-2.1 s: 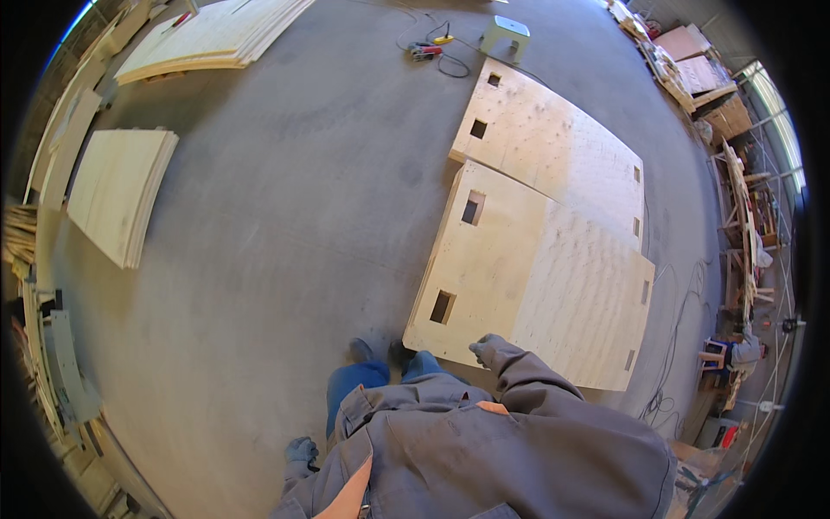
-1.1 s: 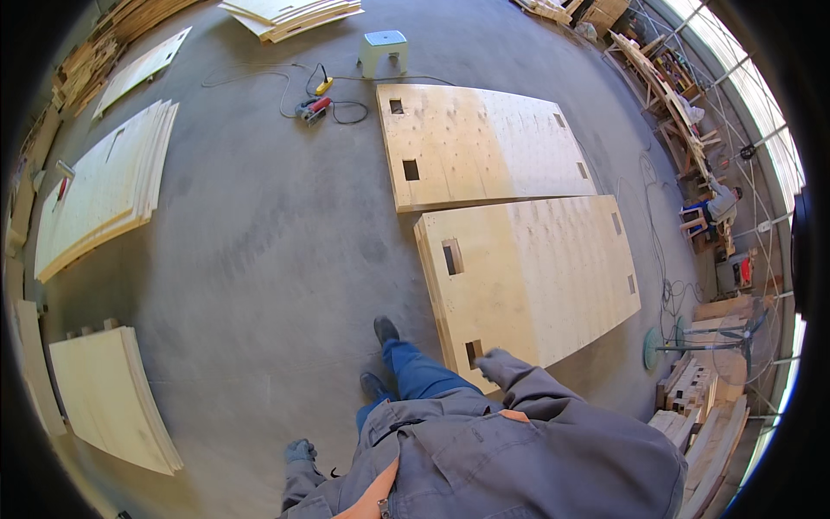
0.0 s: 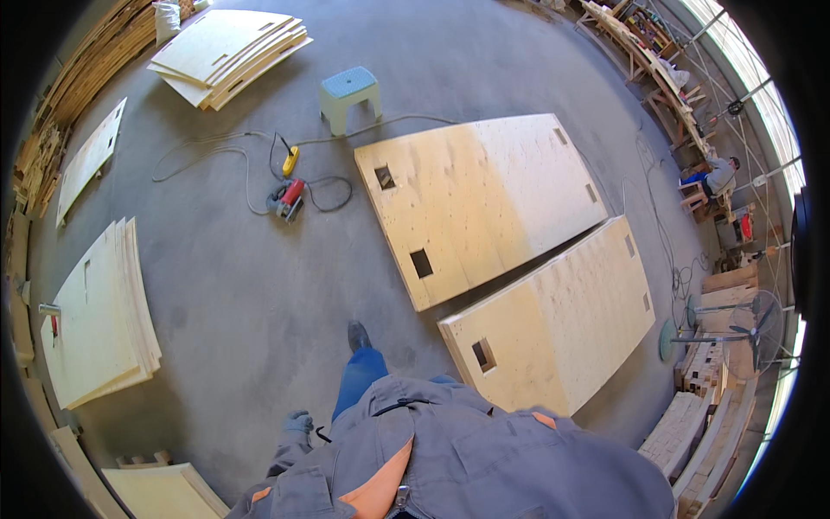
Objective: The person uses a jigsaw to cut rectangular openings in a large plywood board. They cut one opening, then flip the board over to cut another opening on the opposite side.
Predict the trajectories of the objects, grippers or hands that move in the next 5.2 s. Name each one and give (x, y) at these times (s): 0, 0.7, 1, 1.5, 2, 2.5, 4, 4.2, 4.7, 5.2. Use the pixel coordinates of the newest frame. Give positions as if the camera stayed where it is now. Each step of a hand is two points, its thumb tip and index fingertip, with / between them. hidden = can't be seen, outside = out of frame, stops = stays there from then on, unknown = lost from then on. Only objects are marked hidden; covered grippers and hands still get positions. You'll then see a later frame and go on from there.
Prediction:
left hand: (309, 415)/(309, 409) (259, 347)/(262, 346) (262, 307)/(266, 307) (241, 224)/(244, 221) (247, 269)/(252, 269) (235, 237)/(240, 240) (237, 212)/(241, 213) (233, 201)/(236, 203) (279, 104)/(282, 107) (330, 83)/(335, 87)
right hand: (515, 415)/(516, 417) (452, 258)/(456, 265) (448, 217)/(453, 225) (451, 225)/(461, 237) (450, 195)/(464, 204) (446, 204)/(455, 212) (421, 228)/(426, 238) (407, 200)/(412, 211) (424, 214)/(421, 224) (348, 172)/(344, 187)

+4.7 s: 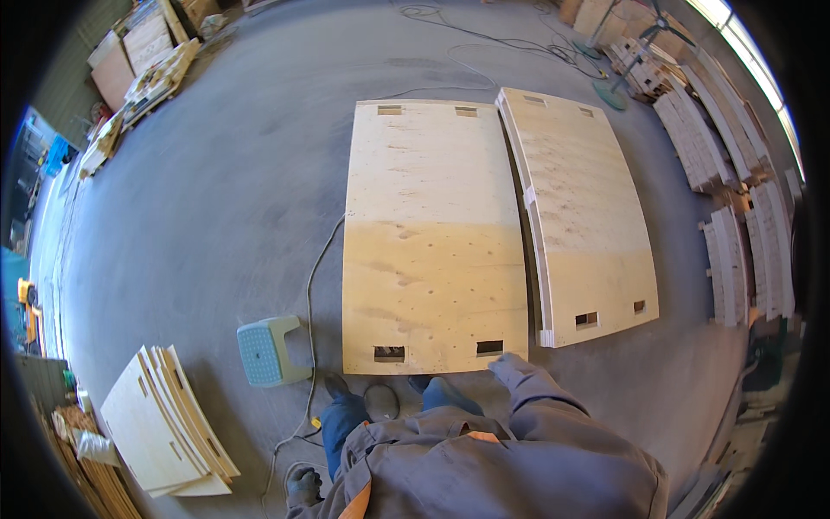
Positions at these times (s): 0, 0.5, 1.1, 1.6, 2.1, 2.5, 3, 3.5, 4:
left hand: (313, 474)/(313, 469) (264, 383)/(268, 376) (248, 325)/(254, 321) (328, 307)/(332, 308) (352, 299)/(353, 299) (329, 345)/(333, 345) (351, 337)/(356, 336) (356, 335)/(360, 335) (346, 312)/(351, 312)
right hand: (488, 366)/(495, 371) (437, 443)/(448, 446) (378, 453)/(378, 455) (344, 472)/(346, 473) (343, 447)/(349, 452) (354, 388)/(361, 391) (371, 384)/(370, 387) (343, 417)/(347, 420) (342, 464)/(343, 468)

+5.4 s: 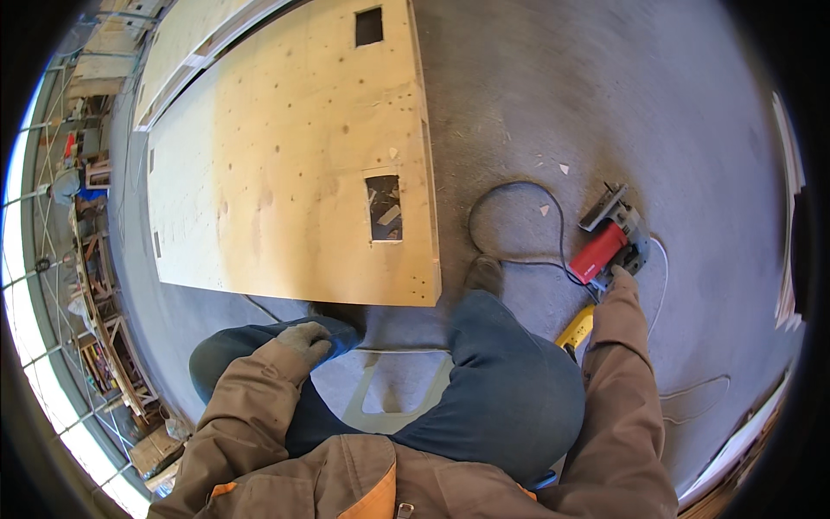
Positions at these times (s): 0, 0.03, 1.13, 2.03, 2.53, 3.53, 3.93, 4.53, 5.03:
red and gray jigsaw: (611, 241) (607, 242) (649, 250) (357, 310) (352, 283) (354, 252) (360, 252) (355, 253) (329, 251)
left hand: (319, 351)/(318, 341) (324, 348)/(325, 338) (308, 375)/(310, 358) (308, 371)/(309, 358) (325, 375)/(328, 359) (323, 373)/(320, 360) (314, 343)/(314, 330) (350, 280)/(345, 260) (338, 293)/(347, 274)
right hand: (597, 266)/(598, 269) (606, 264)/(606, 267) (667, 244)/(676, 235) (391, 304)/(403, 281) (395, 288)/(414, 262) (343, 283)/(369, 250) (351, 283)/(374, 254) (345, 280)/(369, 254) (345, 288)/(373, 265)

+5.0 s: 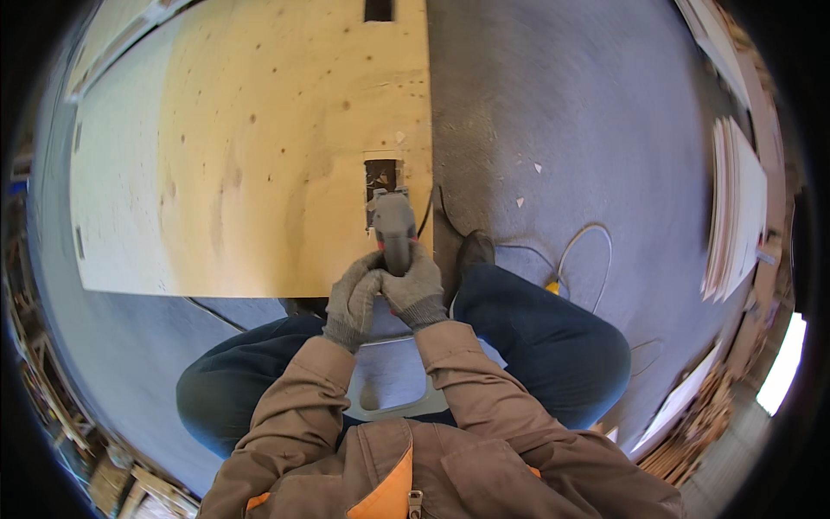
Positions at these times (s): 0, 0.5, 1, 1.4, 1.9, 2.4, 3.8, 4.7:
red and gray jigsaw: (393, 227) (406, 229) (418, 203) (414, 190) (416, 189) (415, 189) (413, 183) (413, 180)
left hand: (378, 274)/(378, 253) (440, 308)/(409, 265) (453, 278)/(425, 234) (455, 260)/(433, 220) (462, 254)/(441, 227) (461, 251)/(444, 227) (460, 246)/(441, 219) (460, 244)/(441, 216)
right hand: (377, 268)/(401, 243) (407, 269)/(424, 239) (421, 234)/(436, 201) (419, 215)/(432, 186) (421, 209)/(428, 200) (420, 210)/(429, 198) (419, 200)/(429, 188) (416, 200)/(427, 186)

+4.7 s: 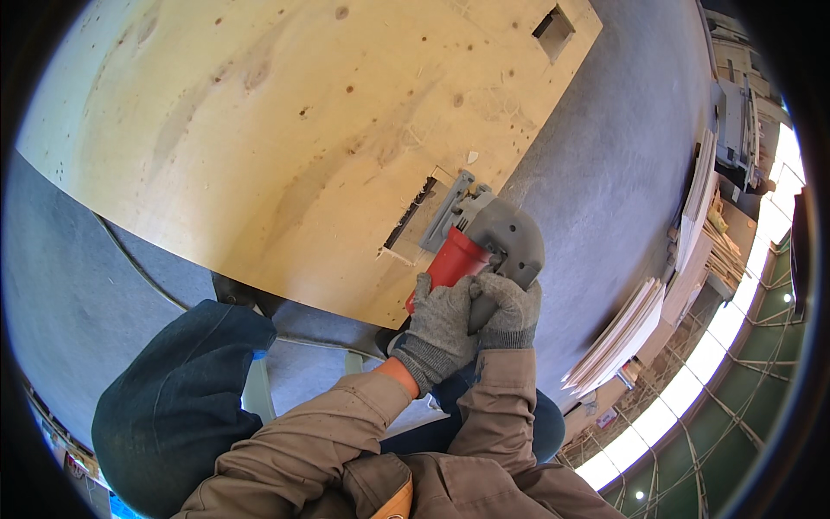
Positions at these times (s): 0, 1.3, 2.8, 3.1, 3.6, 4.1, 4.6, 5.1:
red and gray jigsaw: (477, 241) (475, 242) (428, 240) (432, 239) (419, 236) (421, 230) (424, 216) (421, 215)
left hand: (484, 327)/(478, 290) (482, 324)/(480, 285) (390, 309)/(395, 282) unknown
right hand: (485, 278)/(494, 264) (485, 276)/(492, 257) (396, 290)/(419, 267) (394, 282)/(409, 261) (381, 261)/(394, 245) (383, 259)/(394, 240) (388, 244)/(399, 226) (383, 249)/(393, 232)

